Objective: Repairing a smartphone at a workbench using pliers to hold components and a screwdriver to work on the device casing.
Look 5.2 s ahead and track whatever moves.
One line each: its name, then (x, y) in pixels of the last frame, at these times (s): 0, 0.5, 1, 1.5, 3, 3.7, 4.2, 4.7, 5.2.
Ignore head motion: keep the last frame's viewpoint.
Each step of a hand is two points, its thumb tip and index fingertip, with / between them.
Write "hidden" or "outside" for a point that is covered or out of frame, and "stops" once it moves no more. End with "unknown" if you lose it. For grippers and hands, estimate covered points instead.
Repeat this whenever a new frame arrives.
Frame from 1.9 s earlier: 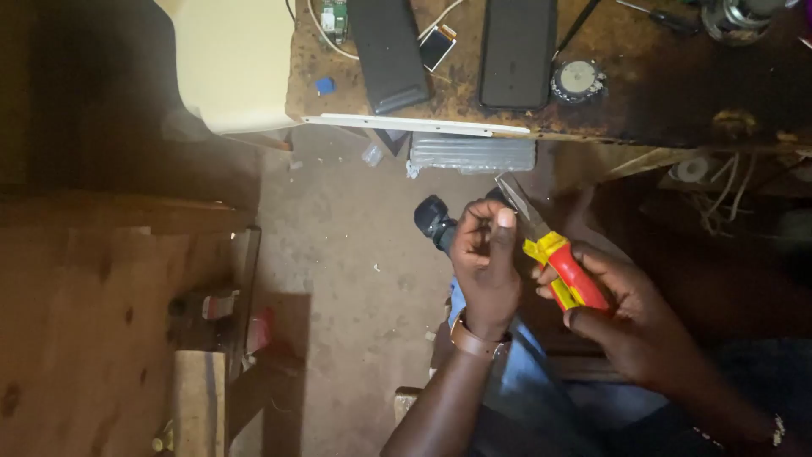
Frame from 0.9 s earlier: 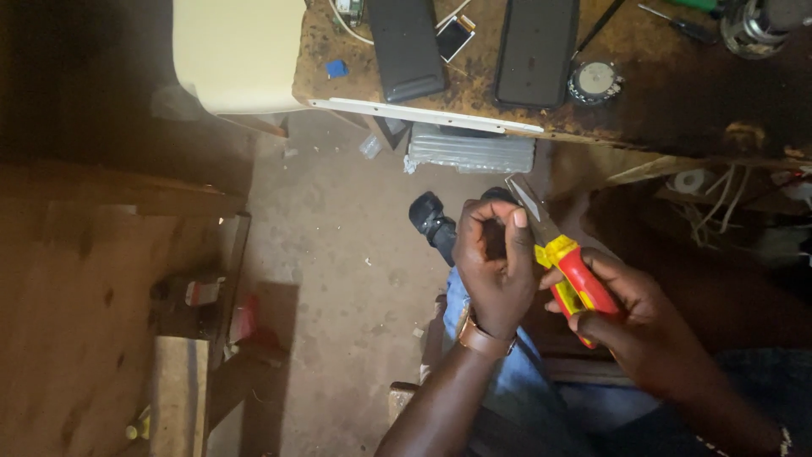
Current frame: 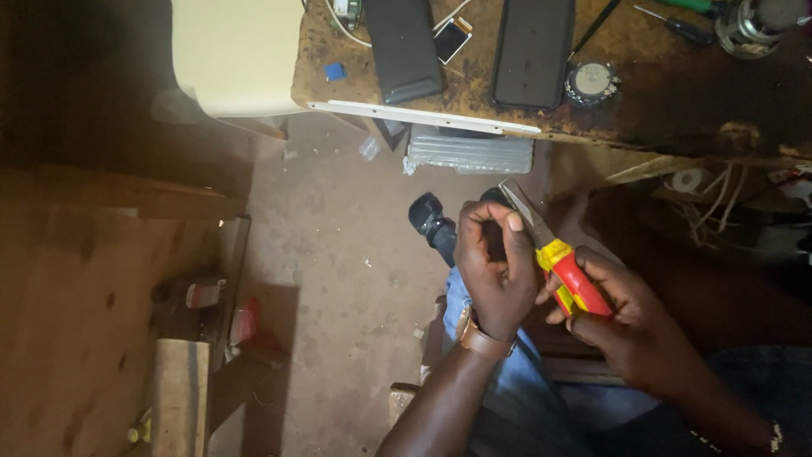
right hand: (566, 318)/(541, 296) (568, 323)/(544, 295) (571, 329)/(543, 295) (558, 323)/(546, 305) (555, 315)/(560, 310) (572, 327)/(545, 276) (572, 326)/(546, 278) (571, 324)/(545, 289) (570, 319)/(546, 299)

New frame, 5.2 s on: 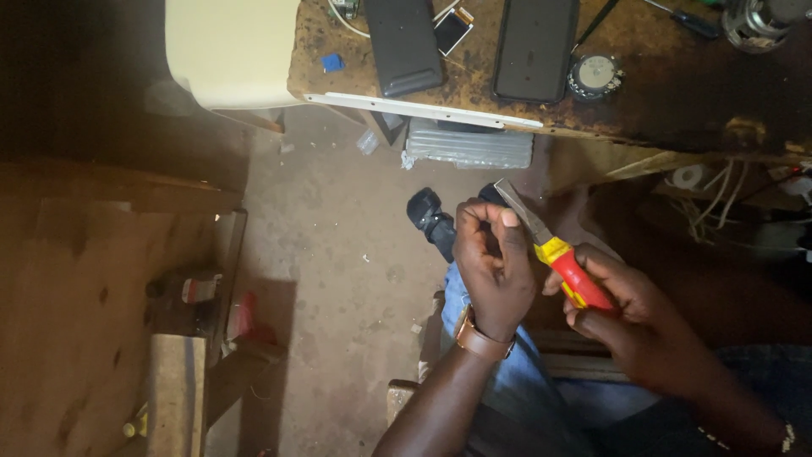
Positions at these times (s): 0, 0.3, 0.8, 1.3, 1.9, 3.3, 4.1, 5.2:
left hand: (506, 216)/(505, 223) (506, 216)/(507, 223) (502, 229)/(509, 232) (488, 224)/(499, 221) (498, 222)/(499, 218) (500, 222)/(497, 220) (501, 224)/(501, 222) (509, 211)/(543, 194)
right hand: (572, 317)/(547, 296) (572, 317)/(555, 304) (551, 309)/(554, 309) (561, 328)/(541, 303) (569, 331)/(542, 301) (562, 319)/(543, 297) (542, 316)/(561, 262) (537, 293)/(542, 284)

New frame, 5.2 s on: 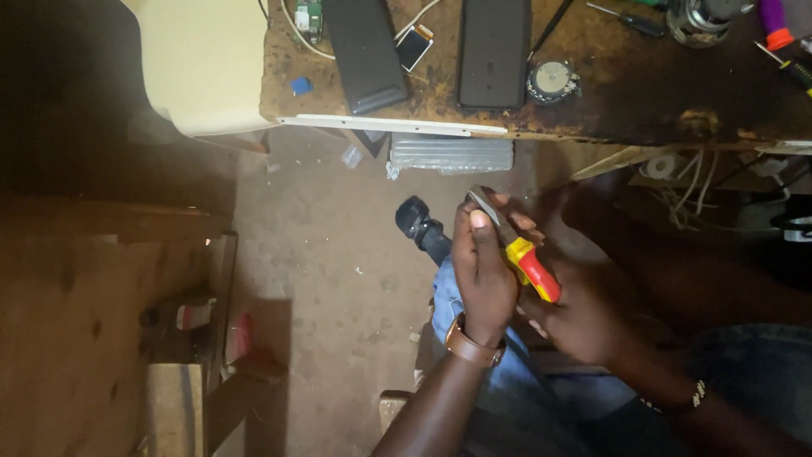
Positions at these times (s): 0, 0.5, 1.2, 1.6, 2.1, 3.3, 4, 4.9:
left hand: (477, 217)/(510, 197) (469, 222)/(506, 211) (483, 203)/(482, 182) (485, 208)/(495, 203) (480, 208)/(480, 207) (481, 209)/(476, 216) (479, 217)/(478, 218) (483, 217)/(482, 217)
right hand: (517, 294)/(521, 284) (511, 296)/(513, 300) (512, 285)/(517, 294) (523, 287)/(516, 287) (532, 308)/(506, 273) (539, 310)/(508, 275) (537, 303)/(518, 300) (549, 308)/(514, 272)

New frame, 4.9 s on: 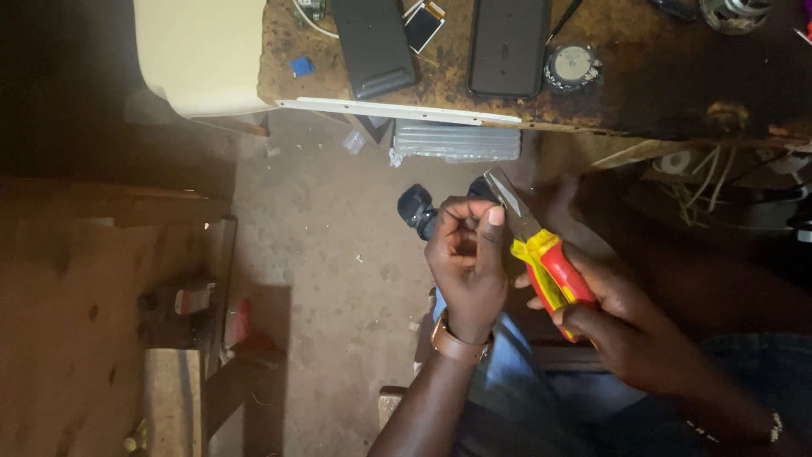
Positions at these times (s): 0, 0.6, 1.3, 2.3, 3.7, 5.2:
left hand: (494, 213)/(493, 213) (488, 208)/(493, 210) (494, 211)/(496, 213) (484, 213)/(523, 206) (495, 210)/(501, 209) (495, 218)/(497, 214)
right hand: (559, 310)/(523, 270) (567, 307)/(527, 269) (564, 306)/(535, 282) (524, 295)/(513, 234) (556, 313)/(526, 266) (567, 308)/(529, 276)

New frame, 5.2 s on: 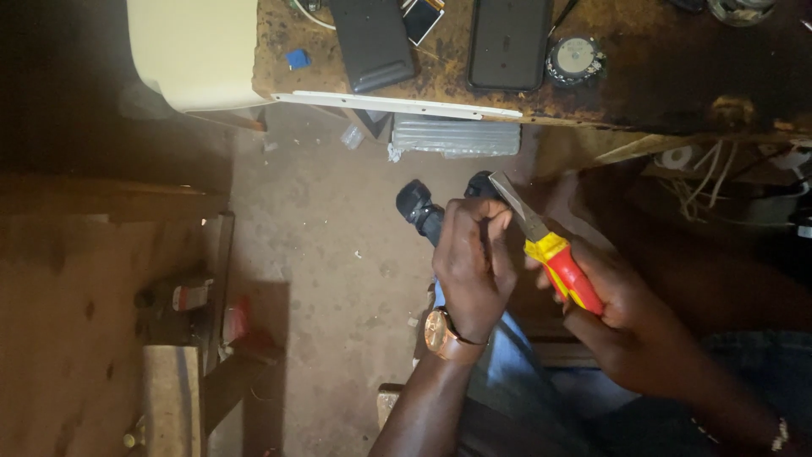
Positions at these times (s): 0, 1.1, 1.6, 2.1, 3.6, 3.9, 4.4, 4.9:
left hand: (497, 217)/(499, 212) (499, 211)/(504, 210) (504, 213)/(505, 215) (500, 214)/(505, 214) (500, 211)/(508, 218) (517, 206)/(510, 226) (503, 205)/(500, 240) (512, 208)/(514, 230)
right hand: (570, 307)/(531, 275) (574, 310)/(533, 256) (576, 309)/(542, 262) (576, 307)/(549, 288) (566, 304)/(540, 280) (558, 298)/(539, 270) (549, 304)/(539, 215) (569, 308)/(540, 230)

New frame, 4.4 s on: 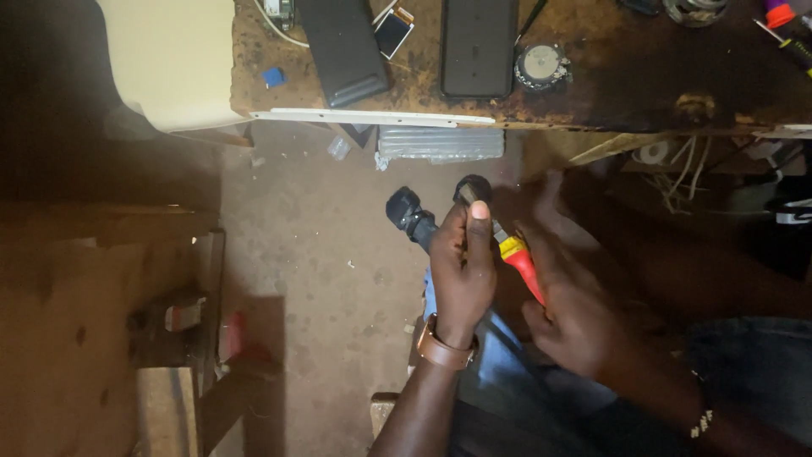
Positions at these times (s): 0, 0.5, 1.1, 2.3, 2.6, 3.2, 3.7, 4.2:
red and yellow long-nose pliers: (513, 250) (529, 244) (522, 250) (488, 257) (508, 397) outside outside outside
left hand: (477, 208)/(477, 243) (485, 211)/(489, 232) (478, 216)/(492, 220) (450, 249)/(462, 241) (472, 387)/(481, 375) outside outside outside
right hand: (531, 303)/(515, 216) (547, 306)/(516, 231) (544, 311)/(513, 275) (500, 310)/(492, 251) (530, 440)/(517, 383) outside outside outside/(590, 446)

